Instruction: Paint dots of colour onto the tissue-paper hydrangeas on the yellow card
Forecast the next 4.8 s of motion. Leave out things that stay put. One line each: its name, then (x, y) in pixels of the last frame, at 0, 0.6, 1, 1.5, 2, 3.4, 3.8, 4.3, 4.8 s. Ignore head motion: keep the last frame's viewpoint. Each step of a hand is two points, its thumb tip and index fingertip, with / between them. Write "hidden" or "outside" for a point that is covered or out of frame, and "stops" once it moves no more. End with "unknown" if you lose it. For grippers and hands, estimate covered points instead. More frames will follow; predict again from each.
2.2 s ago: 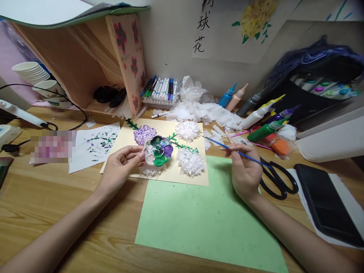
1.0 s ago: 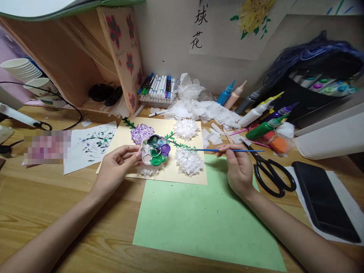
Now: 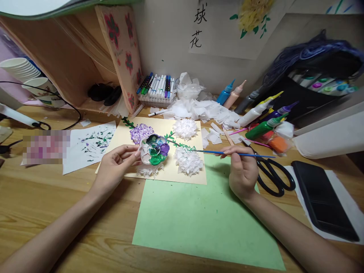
thin blue paintbrush: (234, 154) (233, 157) (231, 156) (205, 182) (222, 167) (233, 153) (229, 150) (223, 153) (220, 154)
right hand: (233, 154)/(225, 154) (231, 156)/(223, 157) (231, 156)/(222, 156) (208, 187)/(194, 179) (229, 172)/(217, 169) (235, 152)/(229, 154) (235, 148)/(231, 150) (233, 147)/(229, 150) (228, 148)/(224, 151)

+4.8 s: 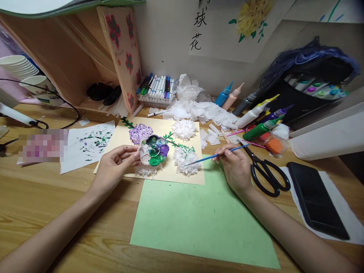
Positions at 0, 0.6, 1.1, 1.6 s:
thin blue paintbrush: (218, 155) (210, 168) (200, 175) (204, 175)
right hand: (226, 149)/(222, 152) (217, 168)/(206, 168) (204, 180)/(192, 175) (211, 180)/(198, 176)

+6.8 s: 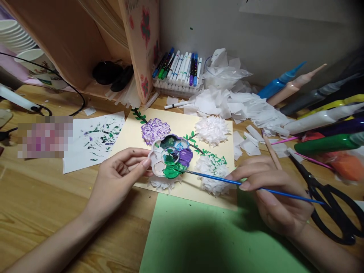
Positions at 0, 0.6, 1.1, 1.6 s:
thin blue paintbrush: (250, 187) (301, 164) hidden hidden
left hand: (153, 159)/(152, 156) (152, 156)/(148, 153) (152, 156)/(148, 152) (151, 155)/(146, 151)
right hand: (256, 194)/(244, 191) (310, 157)/(296, 175) unknown

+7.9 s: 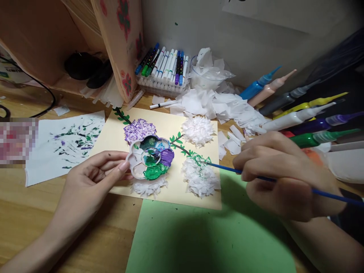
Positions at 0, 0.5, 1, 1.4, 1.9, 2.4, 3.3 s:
thin blue paintbrush: (273, 180) (243, 213) (269, 192) (261, 188) stops
left hand: (133, 161)/(130, 156) (132, 162)/(131, 158) (134, 165)/(132, 157) (134, 166)/(131, 159) (132, 166)/(130, 158) (128, 167)/(125, 158) (129, 166)/(127, 158)
right hand: (300, 189)/(247, 185) (235, 215)/(196, 207) (269, 194)/(256, 190) (265, 190)/(253, 189) (255, 188)/(245, 187) (255, 187)/(245, 185) (258, 187)/(243, 186)

